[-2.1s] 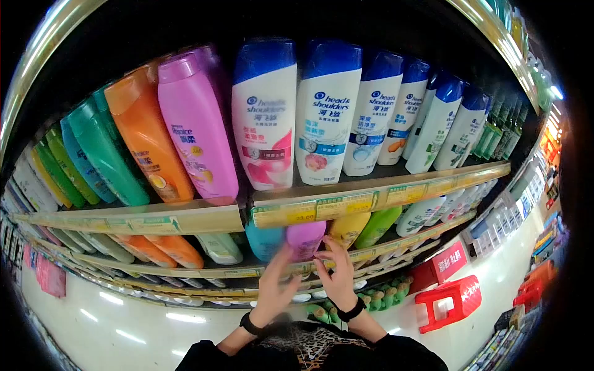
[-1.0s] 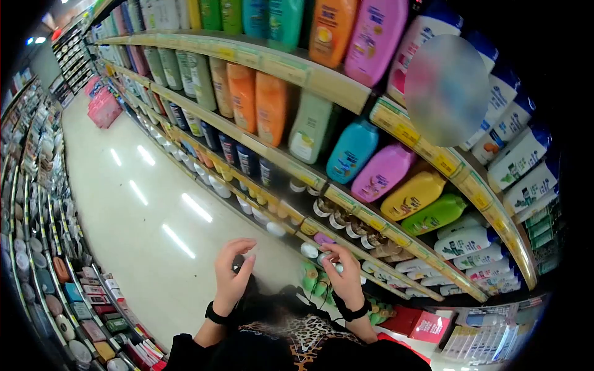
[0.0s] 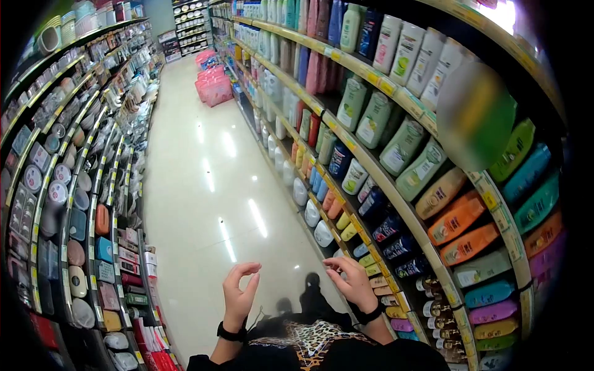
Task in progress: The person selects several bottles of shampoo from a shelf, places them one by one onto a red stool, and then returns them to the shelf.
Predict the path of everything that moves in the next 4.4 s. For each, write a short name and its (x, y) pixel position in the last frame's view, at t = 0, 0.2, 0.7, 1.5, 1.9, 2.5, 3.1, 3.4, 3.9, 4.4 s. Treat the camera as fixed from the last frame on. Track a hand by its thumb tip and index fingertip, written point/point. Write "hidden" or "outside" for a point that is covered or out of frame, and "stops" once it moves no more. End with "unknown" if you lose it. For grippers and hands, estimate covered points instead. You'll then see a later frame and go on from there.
left hand: (257, 276)/(256, 266) (255, 254)/(256, 244) (286, 158)/(284, 148) (341, 118)/(340, 101) (341, 109)/(346, 93) (333, 107)/(343, 91) (335, 103)/(341, 85) (348, 117)/(358, 106) (402, 185)/(423, 175) (430, 213)/(448, 177)
right hand: (329, 272)/(328, 263) (326, 245)/(325, 236) (346, 152)/(346, 139) (353, 131)/(365, 113) (339, 115)/(362, 107) (333, 107)/(358, 98) (337, 116)/(359, 111) (362, 133)/(383, 132) (421, 191)/(442, 190) (437, 208)/(457, 202)

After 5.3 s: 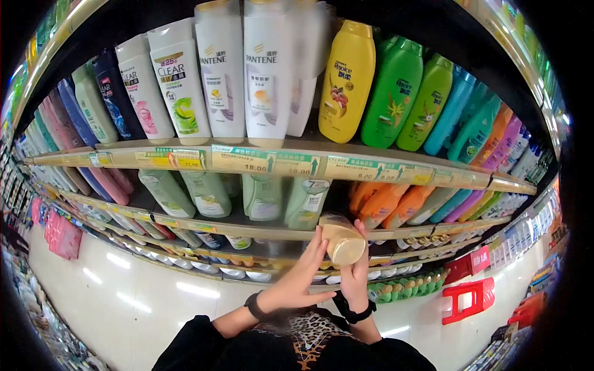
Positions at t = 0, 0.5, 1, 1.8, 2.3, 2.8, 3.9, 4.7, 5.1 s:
beige shampoo bottle: (342, 239) (299, 310) (342, 348) outside (479, 365) (501, 326) (519, 314) (531, 290) (532, 280)
left hand: (337, 293)/(328, 234) (279, 363)/(278, 307) outside/(329, 349) outside/(469, 367) outside/(492, 354) (504, 326)/(512, 315) (524, 314)/(528, 304) (535, 288)/(538, 281) (536, 278)/(538, 271)
right hand: (337, 255)/(360, 223) (290, 328)/(318, 304) (330, 369)/(363, 351) outside (483, 364)/(487, 364) (509, 323)/(511, 323) (526, 312)/(529, 309) (537, 288)/(539, 285) (539, 276)/(540, 276)

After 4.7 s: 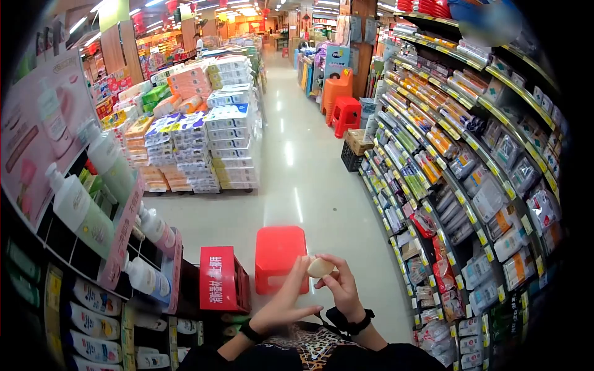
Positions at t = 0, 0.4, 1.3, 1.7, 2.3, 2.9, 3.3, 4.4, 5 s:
beige shampoo bottle: (319, 267) (292, 240) (287, 216) stops
left hand: (322, 308)/(308, 259) (293, 266)/(278, 224) (290, 211)/(281, 203) (291, 208)/(283, 206) (280, 213)/(270, 211) (238, 285)/(216, 279) outside unknown
right hand: (325, 277)/(321, 258) (295, 232)/(298, 212) (286, 210)/(285, 204) (289, 213)/(288, 206) (292, 208)/(291, 196) (249, 238)/(241, 232) (257, 327)/(247, 330) unknown

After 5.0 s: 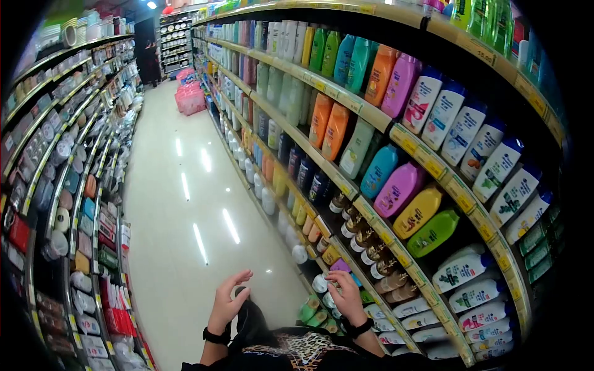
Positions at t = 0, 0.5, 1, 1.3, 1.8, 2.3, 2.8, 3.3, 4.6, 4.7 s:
orange shampoo bottle: (320, 121) (320, 121) (320, 121) (320, 121) (320, 121) (313, 123) (291, 132) (274, 175) outside outside
left hand: (248, 290)/(248, 270) (208, 204)/(212, 188) (229, 172)/(234, 161) (268, 130)/(275, 119) (305, 122)/(313, 105) (296, 119)/(311, 109) (277, 131)/(290, 122) (262, 163)/(282, 166) outside outside
right hand: (329, 287)/(328, 279) (270, 213)/(271, 207) (278, 180)/(281, 170) (301, 138)/(314, 120) (308, 131)/(327, 113) (301, 125)/(325, 116) (275, 132)/(297, 129) (263, 169)/(279, 178) (228, 365)/outside outside

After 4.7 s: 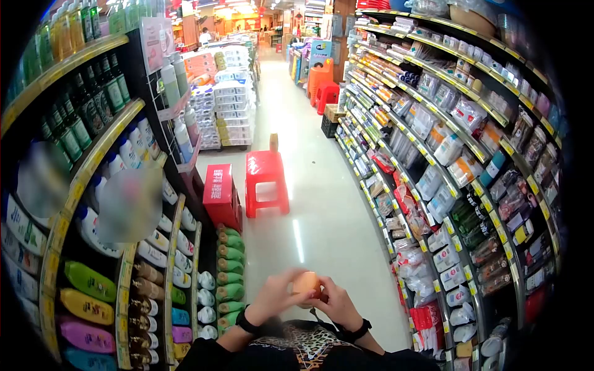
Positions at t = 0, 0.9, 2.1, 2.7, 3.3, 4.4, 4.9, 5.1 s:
orange shampoo bottle: (307, 286) (276, 202) (277, 125) (259, 117) (261, 123) (263, 143) stops
left hand: (312, 293)/(305, 271) (281, 195)/(272, 184) (278, 118)/(273, 112) (258, 110)/(256, 108) (259, 114)/(257, 111) (259, 132)/(255, 128) (239, 131)/(233, 130) (234, 133)/(225, 132)
right hand: (305, 300)/(314, 279) (276, 207)/(280, 192) (280, 120)/(280, 113) (259, 108)/(259, 103) (261, 115)/(261, 112) (263, 130)/(264, 128) (249, 127)/(247, 127) (240, 127)/(237, 128)

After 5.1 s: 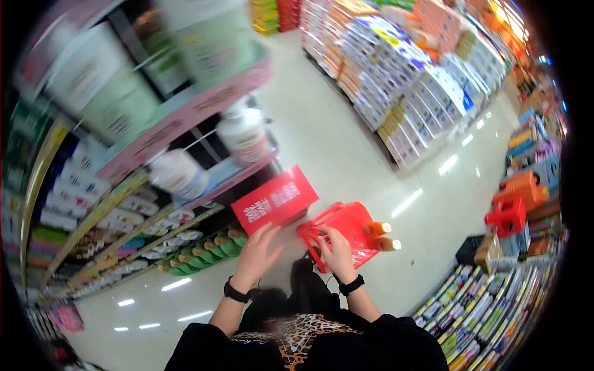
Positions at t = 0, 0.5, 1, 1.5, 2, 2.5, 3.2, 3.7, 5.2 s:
orange shampoo bottle: hidden (38, 261) (38, 261) (38, 261) (38, 261) (38, 261) (38, 261) (38, 261) (49, 296)
left hand: (281, 249)/(277, 227) (162, 342)/(151, 332) (152, 370)/(144, 366) (105, 350)/(100, 347) (93, 330)/(89, 328) (75, 332)/(72, 330) (66, 315)/(63, 312) (46, 281)/(42, 275) (57, 306)/(49, 293)
right hand: (320, 238)/(320, 230) (205, 310)/(202, 303) (148, 327)/(146, 323) (94, 305)/(94, 301) (89, 297)/(90, 294) (72, 304)/(72, 301) (58, 288)/(56, 284) (44, 272)/(38, 257) (55, 305)/(51, 296)

